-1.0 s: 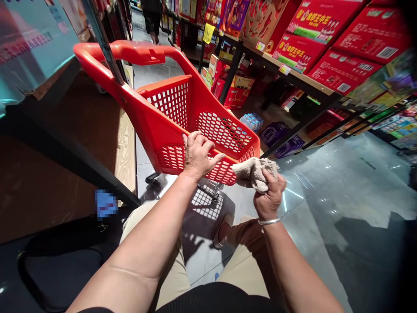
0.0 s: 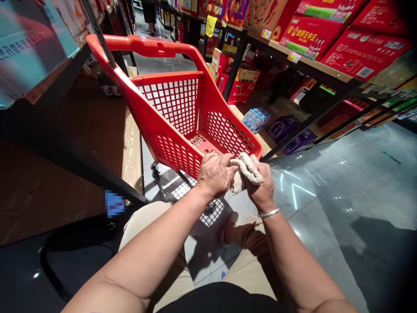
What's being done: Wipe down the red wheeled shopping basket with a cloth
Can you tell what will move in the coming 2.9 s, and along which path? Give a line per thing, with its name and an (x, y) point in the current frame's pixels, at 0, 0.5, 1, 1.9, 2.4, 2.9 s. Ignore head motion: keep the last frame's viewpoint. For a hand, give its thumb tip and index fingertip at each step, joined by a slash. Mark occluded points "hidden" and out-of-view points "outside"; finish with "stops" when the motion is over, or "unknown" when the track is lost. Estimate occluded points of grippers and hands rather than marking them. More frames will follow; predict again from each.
off-white cleaning cloth: (244, 170) (248, 175) (251, 178) (256, 166) (241, 171) (250, 151)
left hand: (239, 168)/(235, 159) (247, 183)/(231, 178) (243, 179)/(238, 179) (226, 172)/(221, 175) (224, 172)/(213, 173) (220, 172)/(216, 172)

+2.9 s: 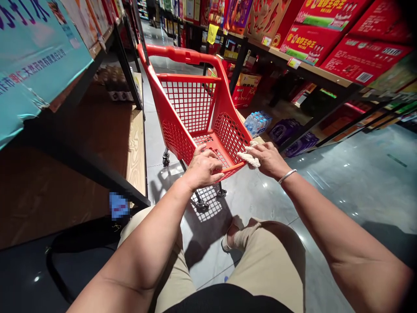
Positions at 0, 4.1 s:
red wheeled shopping basket: (201, 125) (218, 133)
off-white cleaning cloth: (252, 154) (257, 143)
right hand: (248, 161)/(243, 155) (250, 153)/(251, 139)

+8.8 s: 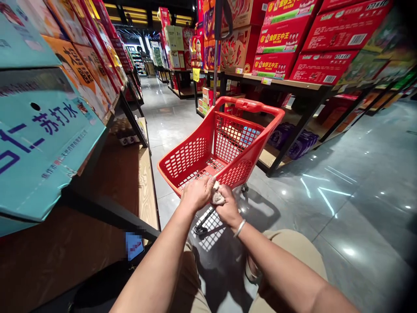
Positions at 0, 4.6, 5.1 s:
red wheeled shopping basket: (215, 155) (225, 166) (225, 161)
off-white cleaning cloth: (217, 195) hidden (311, 166)
left hand: (213, 178)/(209, 185) (224, 185)/(215, 182) (236, 173)/(231, 177)

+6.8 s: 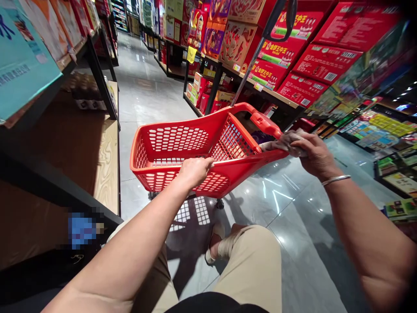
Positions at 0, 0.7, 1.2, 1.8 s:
red wheeled shopping basket: (202, 153) (197, 151) (195, 152) (192, 154)
off-white cleaning cloth: hidden (269, 152) (209, 200) (274, 150)
left hand: (211, 165)/(213, 161) (228, 161)/(219, 164) (227, 158)/(219, 162) (224, 161)/(218, 164)

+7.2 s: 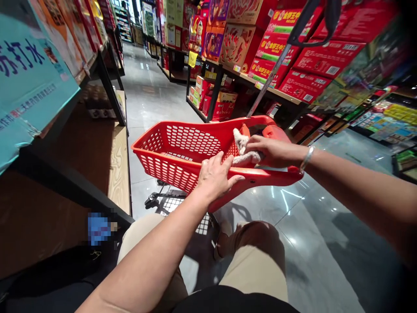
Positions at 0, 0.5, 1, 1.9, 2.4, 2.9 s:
red wheeled shopping basket: (204, 159) (214, 157) stops
off-white cleaning cloth: (244, 150) hidden hidden (270, 126) (268, 129) (265, 132)
left hand: (242, 175)/(231, 156) (269, 180)/(259, 158) (264, 177)/(255, 169) (261, 175)/(253, 170) (262, 179)/(257, 166) (256, 171)/(253, 159)

